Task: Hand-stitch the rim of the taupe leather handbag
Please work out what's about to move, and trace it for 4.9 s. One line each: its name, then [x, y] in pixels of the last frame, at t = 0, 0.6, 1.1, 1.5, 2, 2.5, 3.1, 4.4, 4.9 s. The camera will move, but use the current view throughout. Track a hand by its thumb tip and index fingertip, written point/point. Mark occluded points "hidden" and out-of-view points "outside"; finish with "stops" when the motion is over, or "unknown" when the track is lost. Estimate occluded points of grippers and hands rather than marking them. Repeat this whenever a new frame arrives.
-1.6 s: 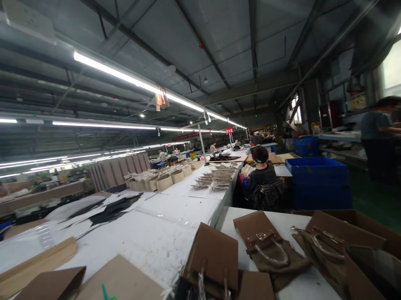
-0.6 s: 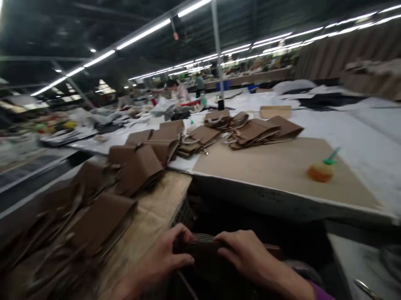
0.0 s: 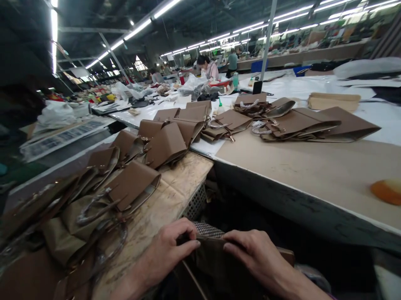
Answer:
taupe leather handbag with olive lining: [214, 268] [208, 289] [197, 298] [192, 299] [193, 299] outside outside [191, 299] outside
left hand: [197, 242]/[195, 246] [192, 253]/[189, 262] [176, 277]/[176, 265] [171, 277]/[174, 265] [176, 271]/[171, 265] [175, 279]/[169, 272] [177, 282]/[172, 274] [176, 280]/[172, 275] [170, 285]/[168, 283]
right hand: [228, 246]/[220, 246] [212, 270]/[212, 267] [200, 266]/[204, 274] [200, 264]/[199, 266] [193, 259]/[193, 256] [195, 271]/[191, 266] [203, 265]/[196, 263] [195, 263]/[192, 271] [190, 267]/[189, 271]

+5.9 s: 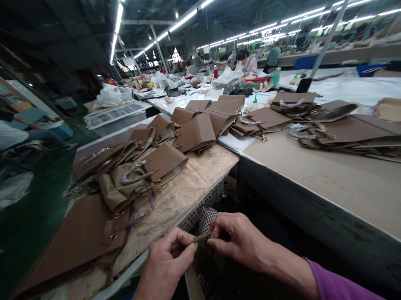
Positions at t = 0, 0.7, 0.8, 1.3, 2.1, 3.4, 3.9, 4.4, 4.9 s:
taupe leather handbag with olive lining: [214, 271] [210, 267] [210, 266] [210, 260] [219, 261] [234, 259] [238, 258] [238, 258] [231, 254]
left hand: [197, 244]/[194, 251] [199, 244]/[199, 241] [199, 241]/[201, 246] [199, 232]/[200, 242] [205, 235]/[207, 244] [223, 226]/[228, 236] [224, 228]/[229, 238] [224, 226]/[231, 233] [216, 227]/[221, 232]
right hand: [212, 244]/[218, 245] [210, 241]/[204, 227] [209, 240]/[203, 229] [205, 236]/[209, 246] [229, 241]/[240, 251] [237, 241]/[235, 240] [237, 236]/[233, 238] [236, 235]/[230, 239] [231, 234]/[233, 242]

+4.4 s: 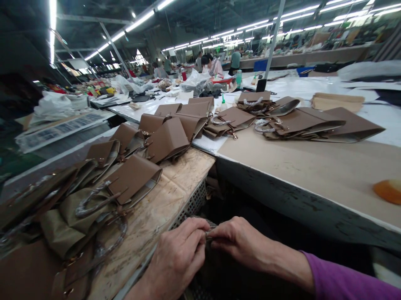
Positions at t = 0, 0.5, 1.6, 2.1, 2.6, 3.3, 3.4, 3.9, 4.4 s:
taupe leather handbag with olive lining: [218, 271] [211, 269] [205, 275] [202, 274] [202, 272] [202, 278] [202, 278] [202, 274] [203, 274]
left hand: [200, 240]/[208, 246] [194, 244]/[198, 249] [193, 249]/[195, 243] [192, 246]/[195, 252] [194, 246]/[191, 253] [192, 254]/[189, 257] [191, 254]/[189, 257] [189, 250]/[192, 251] [185, 252]/[194, 255]
right hand: [215, 245]/[210, 251] [210, 246]/[213, 253] [200, 252]/[197, 255] [199, 248]/[192, 251] [200, 250]/[195, 251] [200, 257]/[195, 258] [199, 258]/[194, 256] [206, 253]/[200, 246] [203, 256]/[203, 246]

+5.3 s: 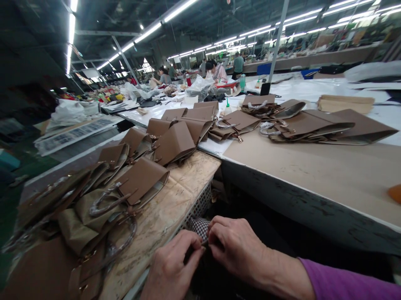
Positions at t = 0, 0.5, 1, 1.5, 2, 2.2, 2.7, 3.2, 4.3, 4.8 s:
taupe leather handbag with olive lining: [214, 277] [210, 280] [213, 276] [218, 275] [218, 273] [218, 272] [217, 272] [213, 273] [208, 278] [209, 283]
left hand: [198, 247]/[200, 252] [195, 251]/[203, 254] [198, 247]/[210, 250] [203, 248]/[212, 259] [201, 246]/[201, 254] [202, 244]/[202, 254] [204, 243]/[200, 250] [195, 259]/[197, 250] [191, 258]/[195, 265] [193, 256]/[197, 262]
right hand: [216, 244]/[213, 246] [213, 255]/[213, 258] [215, 246]/[212, 250] [214, 245]/[214, 252] [219, 248]/[216, 248] [219, 247]/[216, 238] [217, 248]/[215, 240] [208, 248]/[205, 256] [207, 253]/[203, 261] [206, 254]/[208, 262]

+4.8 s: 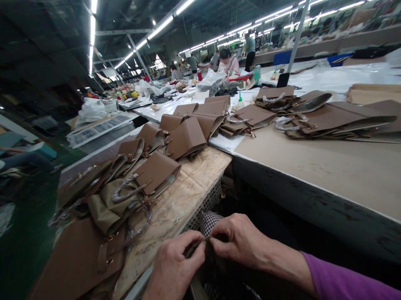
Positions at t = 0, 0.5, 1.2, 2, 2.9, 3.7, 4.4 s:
taupe leather handbag with olive lining: [219, 272] [224, 272] outside [250, 283] [300, 282] [297, 279] [292, 278]
left hand: [204, 245]/[208, 251] [199, 251]/[208, 241] [195, 256]/[203, 254] [192, 257]/[195, 234] [285, 250]/[290, 258] [292, 257]/[299, 262] [280, 246]/[291, 258]
right hand: [217, 245]/[219, 253] [237, 254]/[216, 253] [221, 255]/[229, 264] [312, 286]/[298, 282] outside/[321, 275] [329, 279]/[307, 265] [330, 277]/[308, 268]

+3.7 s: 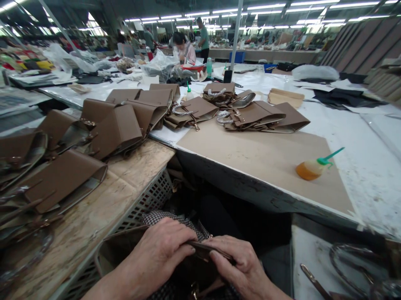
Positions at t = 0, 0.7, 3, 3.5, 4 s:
taupe leather handbag with olive lining: [188, 268] [182, 270] hidden [143, 264] [124, 291]
left hand: [192, 247]/[198, 248] [180, 241]/[189, 249] unknown
right hand: [213, 257]/[199, 251] [214, 255]/[199, 254] [185, 193]/[183, 191] [145, 242]/[145, 229] [144, 243]/[147, 234]

